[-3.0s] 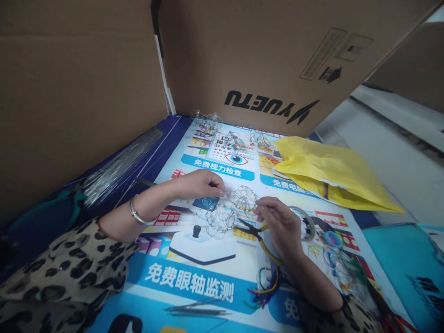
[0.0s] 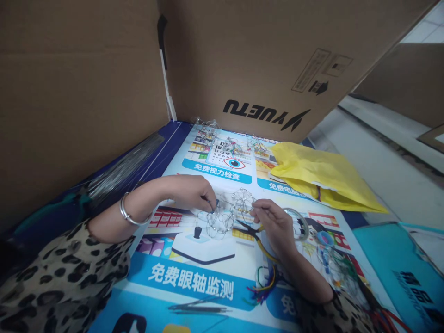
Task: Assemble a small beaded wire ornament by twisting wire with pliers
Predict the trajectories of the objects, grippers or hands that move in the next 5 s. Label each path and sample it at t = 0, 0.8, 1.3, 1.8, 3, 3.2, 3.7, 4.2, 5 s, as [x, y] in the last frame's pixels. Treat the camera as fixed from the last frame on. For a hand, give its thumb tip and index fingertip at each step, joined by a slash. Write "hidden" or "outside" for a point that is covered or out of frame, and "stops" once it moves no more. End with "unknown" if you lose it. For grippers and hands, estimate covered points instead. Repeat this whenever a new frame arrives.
silver wire ornament: [230, 213] [231, 211] [232, 213] [230, 209] [221, 187] [220, 187] [219, 185] [222, 189] [220, 190]
left hand: [208, 209]/[212, 215] [220, 201]/[218, 204] [231, 210]/[239, 218] [224, 200]/[228, 205] [200, 159]/[204, 159] [203, 160]/[208, 160] [202, 159]/[206, 160] [211, 176]/[216, 175] [215, 185]/[221, 182]
right hand: [257, 209]/[254, 208] [258, 210]/[254, 208] [256, 210]/[253, 207] [257, 209]/[254, 208] [244, 185]/[245, 182] [239, 182]/[240, 179] [232, 181]/[234, 178] [231, 181]/[232, 179] [226, 184]/[222, 179]

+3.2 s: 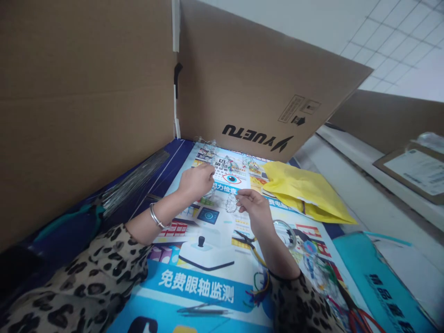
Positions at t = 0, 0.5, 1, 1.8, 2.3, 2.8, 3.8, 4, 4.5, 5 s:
silver wire ornament: [222, 200] [222, 198] [224, 202] [222, 203] [214, 201] [221, 204] [223, 209] stops
bundle of colored wires: [259, 290] [259, 290] [259, 290] [259, 290] [259, 290] [259, 290] [254, 282] [260, 275] [251, 274] [262, 299]
left hand: [208, 176]/[211, 177] [208, 176]/[210, 177] [215, 190]/[218, 189] [218, 198]/[223, 196] [218, 199]/[217, 195] [217, 201]/[216, 196] [218, 202]/[217, 198] [219, 203]/[218, 199] stops
right hand: [238, 196]/[239, 193] [233, 195]/[234, 192] [232, 195]/[232, 193] [227, 197]/[223, 193] [222, 207]/[217, 191] [246, 194]/[239, 192] [270, 282]/[269, 290] [277, 281]/[273, 287] [265, 290]/[260, 293] [278, 324]/[273, 329]

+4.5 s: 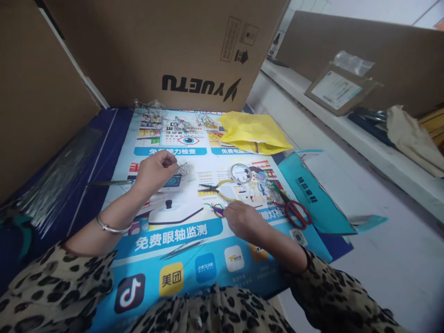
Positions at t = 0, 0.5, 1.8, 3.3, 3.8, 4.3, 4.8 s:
silver wire ornament: [183, 172] [183, 172] [182, 170] [177, 166] stops
bundle of colored wires: [219, 211] [227, 222] [223, 216] hidden hidden hidden hidden
green wire piece: hidden hidden [220, 219] [176, 161] [172, 162] [177, 161] [178, 163]
left hand: [175, 167]/[175, 164] [176, 167]/[175, 165] [175, 166]/[175, 164] [169, 160]/[172, 159] [175, 162]/[177, 161] [172, 164]/[178, 161] [174, 166]/[175, 166]
right hand: [230, 216]/[228, 220] [239, 231]/[236, 236] [230, 203]/[230, 206] [181, 160]/[181, 158] [183, 162]/[179, 160] stops

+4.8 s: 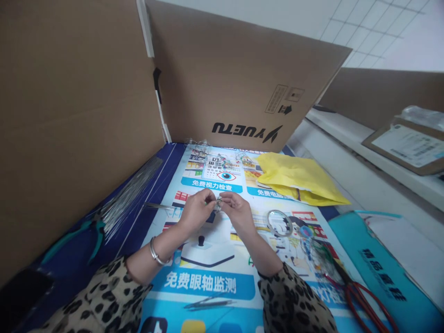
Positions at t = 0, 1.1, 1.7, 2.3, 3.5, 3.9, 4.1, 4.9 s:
left hand: [214, 202]/[215, 203] [215, 204]/[215, 202] [215, 206]/[213, 203] [217, 201]/[213, 199] [221, 198]/[215, 200] [223, 199]/[217, 199] [223, 201]/[219, 203] [220, 203]/[219, 206]

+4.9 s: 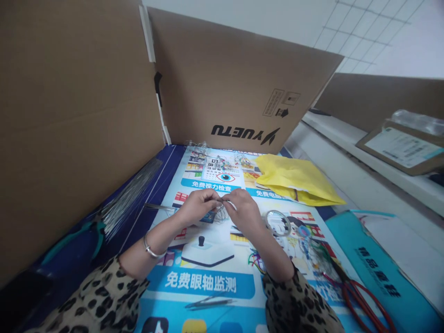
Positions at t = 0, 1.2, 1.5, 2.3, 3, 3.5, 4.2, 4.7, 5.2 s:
green wire piece: [223, 200] [220, 203] [220, 204] [223, 205] [224, 210] [222, 209] [220, 206] stops
right hand: [226, 201]/[221, 199] [225, 203]/[219, 203] [225, 205]/[222, 205] [229, 207]/[227, 207] [230, 211]/[229, 213] [229, 203]/[222, 196] [226, 210]/[223, 213] [227, 202]/[222, 205] [224, 205]/[221, 206]

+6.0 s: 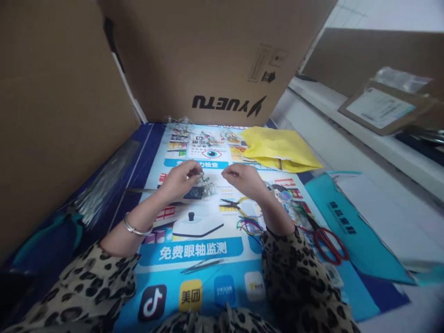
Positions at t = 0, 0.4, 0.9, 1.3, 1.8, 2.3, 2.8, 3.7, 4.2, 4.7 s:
bundle of colored wires: [249, 226] [249, 226] [253, 227] [253, 220] [244, 220] [243, 220] [230, 221] hidden hidden hidden
green wire piece: [202, 179] [205, 179] [207, 178] [208, 190] stops
left hand: [200, 177]/[201, 176] [202, 176]/[201, 173] [207, 175]/[203, 173] [204, 172]/[200, 174] [244, 223]/[248, 209] [244, 229]/[249, 205] [234, 230]/[231, 235] [197, 195]/[197, 191] [198, 192]/[197, 194] [200, 191]/[198, 194]
right hand: [228, 177]/[224, 181] [257, 215]/[258, 220] [260, 216]/[259, 223] [263, 209]/[261, 211] [252, 217]/[251, 219] [255, 221]/[255, 222] [239, 233]/[234, 229] [213, 223]/[205, 225] [206, 223]/[201, 222] [208, 222]/[201, 213]

